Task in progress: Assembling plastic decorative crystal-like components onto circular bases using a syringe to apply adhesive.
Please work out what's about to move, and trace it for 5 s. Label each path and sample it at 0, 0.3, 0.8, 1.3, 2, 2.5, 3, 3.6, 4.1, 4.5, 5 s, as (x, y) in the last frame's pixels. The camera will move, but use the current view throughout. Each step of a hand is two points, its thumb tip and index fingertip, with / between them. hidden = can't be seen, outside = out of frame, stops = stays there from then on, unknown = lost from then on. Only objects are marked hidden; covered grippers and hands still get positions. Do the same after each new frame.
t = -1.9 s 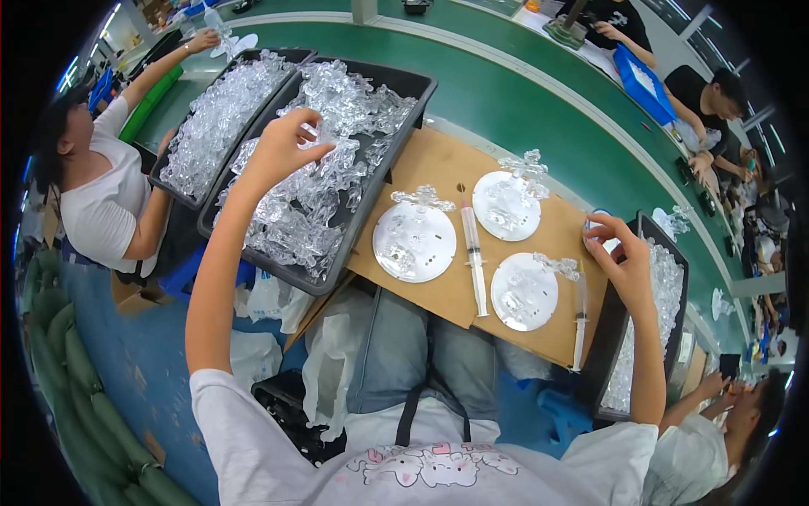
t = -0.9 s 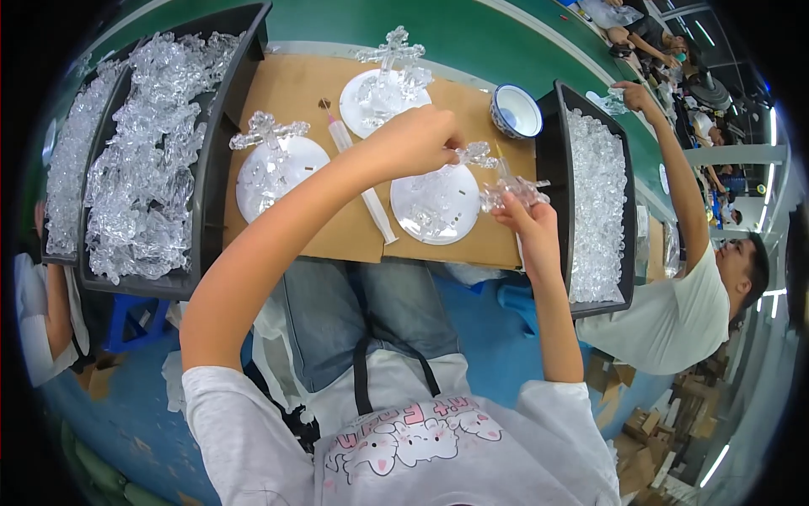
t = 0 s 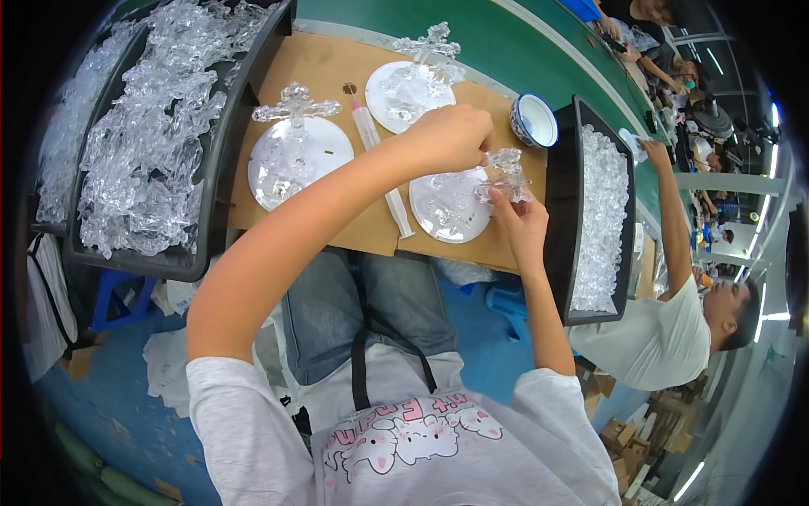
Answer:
clear plastic figurine: (503, 188) (499, 185) (505, 194) (504, 181) (506, 191) (505, 189) (498, 182) (492, 186) (480, 191) (480, 191) hidden
clear plastic figurine: hidden hidden hidden hidden hidden hidden hidden hidden hidden (116, 174) (379, 182)
left hand: (479, 160)/(478, 148) (480, 159)/(479, 149) (479, 161)/(480, 150) (481, 158)/(484, 147) (482, 159)/(485, 149) (483, 159)/(485, 148) (485, 159)/(488, 150) (475, 159)/(478, 141) (117, 188)/(112, 162) (126, 189)/(107, 167) (329, 167)/(311, 131)
right hand: (493, 191)/(495, 185) (490, 190)/(495, 186) (493, 194)/(498, 184) (500, 182)/(497, 181) (499, 194)/(499, 186) (502, 188)/(500, 184) (487, 193)/(495, 182) (481, 198)/(490, 182) (502, 218)/(520, 187) (499, 241)/(514, 205) (384, 191)/(379, 154)

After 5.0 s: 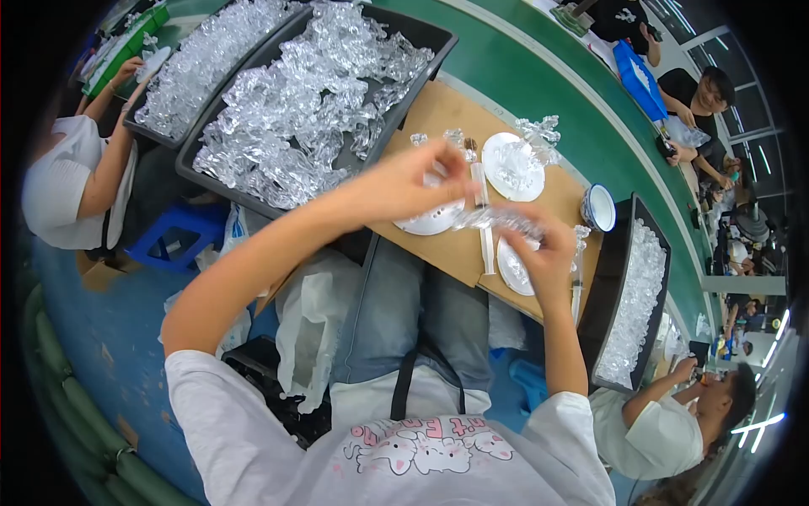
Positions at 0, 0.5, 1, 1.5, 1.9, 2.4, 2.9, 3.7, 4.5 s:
clear plastic figurine: (496, 221) (474, 168) (468, 170) (450, 177) (453, 177) (460, 175) (450, 176) (448, 174) (457, 175)
left hand: (474, 197)/(460, 167) (441, 145)/(450, 135) stops
right hand: (496, 229)/(502, 201) (484, 181)/(493, 177) (486, 173)/(490, 173) (468, 183)/(483, 172) (467, 185)/(478, 174) (480, 176)/(484, 172) (471, 186)/(484, 176) (462, 184)/(475, 171) (474, 178)/(478, 177)

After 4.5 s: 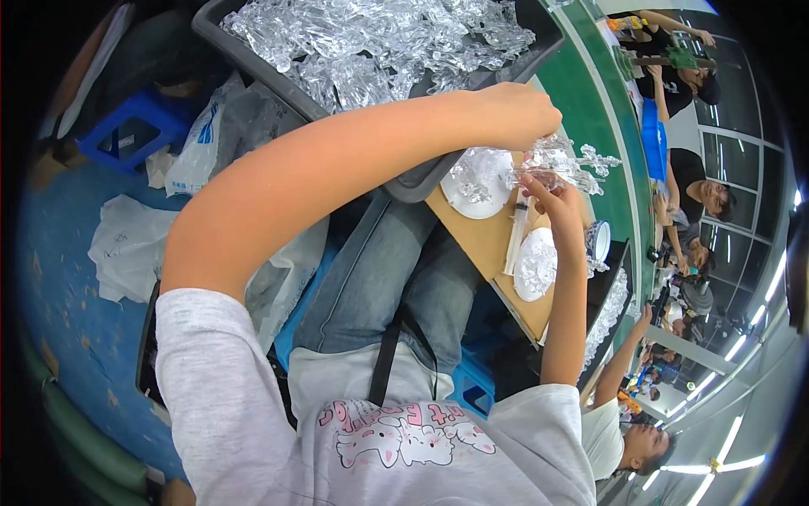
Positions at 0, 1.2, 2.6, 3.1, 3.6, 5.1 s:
clear plastic figurine: (531, 173) (507, 168) stops
left hand: (524, 137)/(530, 133) (510, 141)/(514, 134) (495, 133)/(508, 123) (489, 232)/(511, 221) (503, 278)/(506, 270) (482, 242)/(478, 235)
right hand: (527, 177)/(526, 175) (569, 182)/(571, 157) (651, 170)/(656, 152) (572, 306)/(582, 294) (627, 316)/(623, 314) (499, 245)/(510, 224)

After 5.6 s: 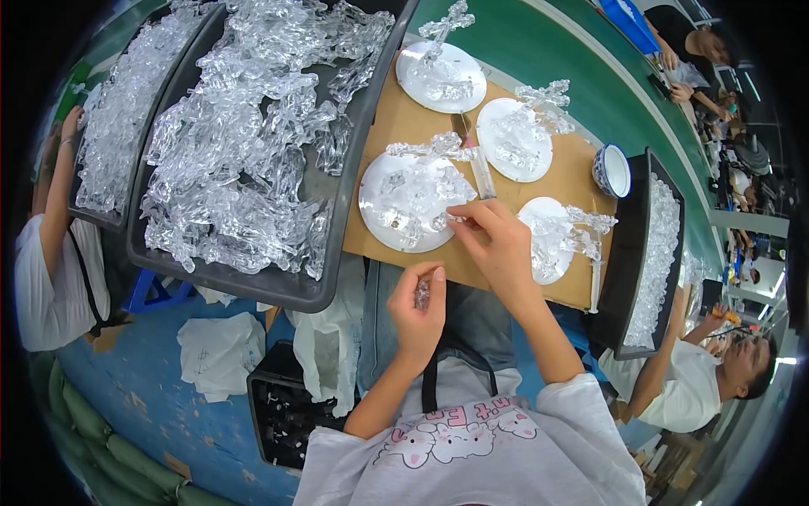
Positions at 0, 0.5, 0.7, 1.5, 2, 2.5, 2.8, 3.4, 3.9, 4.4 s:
small clear crystal pieces: (422, 292) (421, 303) (419, 305) (426, 305) (494, 327) (481, 332) (492, 319) (575, 312) (536, 154) (529, 153)
small clear crystal piece: hidden hidden hidden hidden (550, 295) (550, 264) (553, 261) hidden hidden hidden
left hand: (437, 269)/(436, 263) (400, 266)/(439, 272) (396, 269)/(437, 274) (394, 267)/(436, 260) (495, 291)/(511, 296) (485, 297)/(498, 301) (484, 279)/(509, 278) (580, 320)/(548, 229) (452, 246)/(439, 197) (550, 118)/(548, 84)
right hand: (458, 228)/(457, 213) (449, 231)/(446, 220) (448, 230)/(447, 219) (464, 244)/(460, 228) (551, 307)/(556, 294) (559, 274)/(555, 265) (567, 281)/(559, 269) (583, 312)/(591, 287) (548, 156)/(543, 147) (541, 157)/(536, 154)

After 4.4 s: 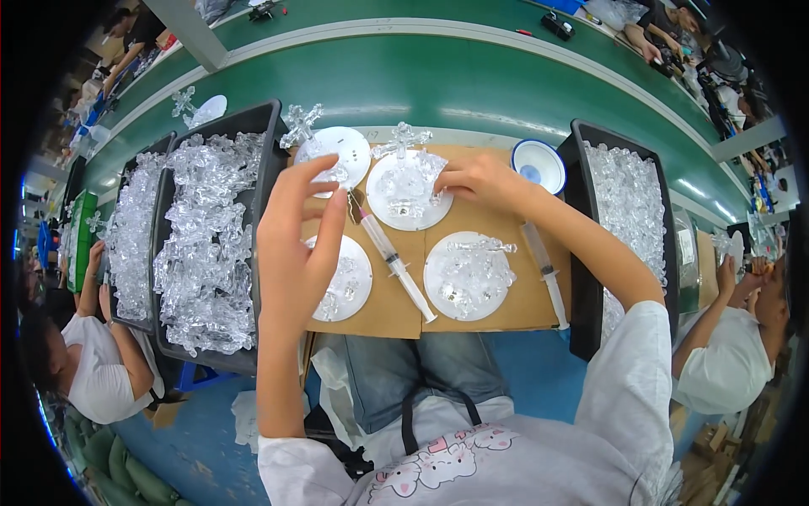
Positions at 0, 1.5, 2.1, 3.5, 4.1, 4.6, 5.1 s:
white round base with crystal cross: (410, 188) (331, 164) (358, 171) (418, 168) (406, 187) (402, 199) (399, 214)
syringe with pink needle: (396, 263) (395, 260) (547, 282) (586, 232) (578, 245) (580, 261) (595, 267)
left hand: (339, 196)/(333, 164) (305, 95)/(297, 90) (315, 100)/(317, 96) (360, 108)/(365, 102) (343, 132)/(346, 119) (340, 147)/(340, 133) (332, 158)/(335, 143)
right hand: (451, 191)/(444, 190) (411, 297)/(399, 267) (582, 329)/(562, 274) (626, 263)/(595, 226) (634, 284)/(606, 248) (637, 299)/(612, 273) (650, 305)/(628, 276)

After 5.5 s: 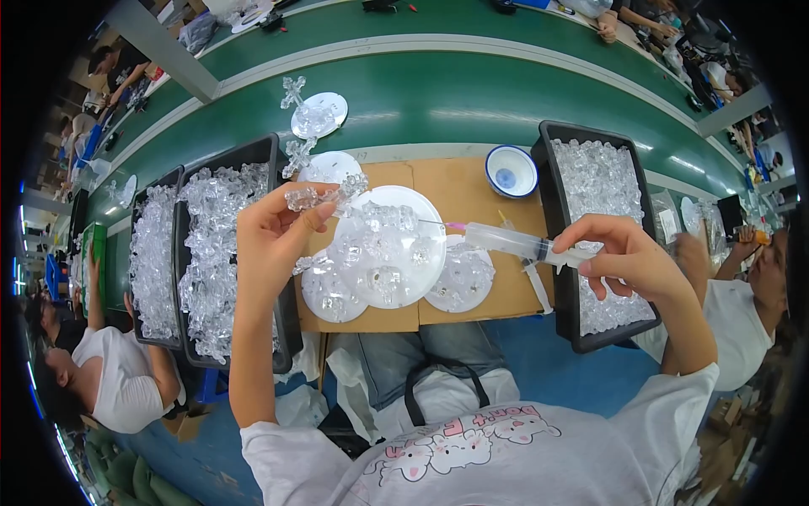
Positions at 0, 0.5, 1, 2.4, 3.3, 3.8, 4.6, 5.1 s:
white round base with crystal cross: (389, 245) (390, 245) (402, 234) (479, 98) stops
white round base with crystal cross: (460, 276) (460, 276) (460, 276) (460, 276) (460, 276) (470, 252) (477, 264) (475, 265)
white round base with crystal cross: (319, 115) (319, 115) (319, 115) (383, 105) (432, 190) stops
syringe with pink needle: (527, 247) (531, 247) (535, 239) (614, 259) (569, 319) (575, 314) stops
left hand: (331, 208)/(330, 190) (333, 206)/(331, 190) (344, 195)/(342, 181) (369, 88)/(353, 76) (446, 249)/(457, 214) (435, 211)/(434, 203) (420, 224)/(425, 205) (424, 227)/(431, 211)
right hand: (589, 272)/(563, 252) (589, 272)/(566, 249) (590, 266)/(568, 243) (634, 311)/(633, 280) (599, 360)/(595, 336) (608, 343)/(601, 324) stops

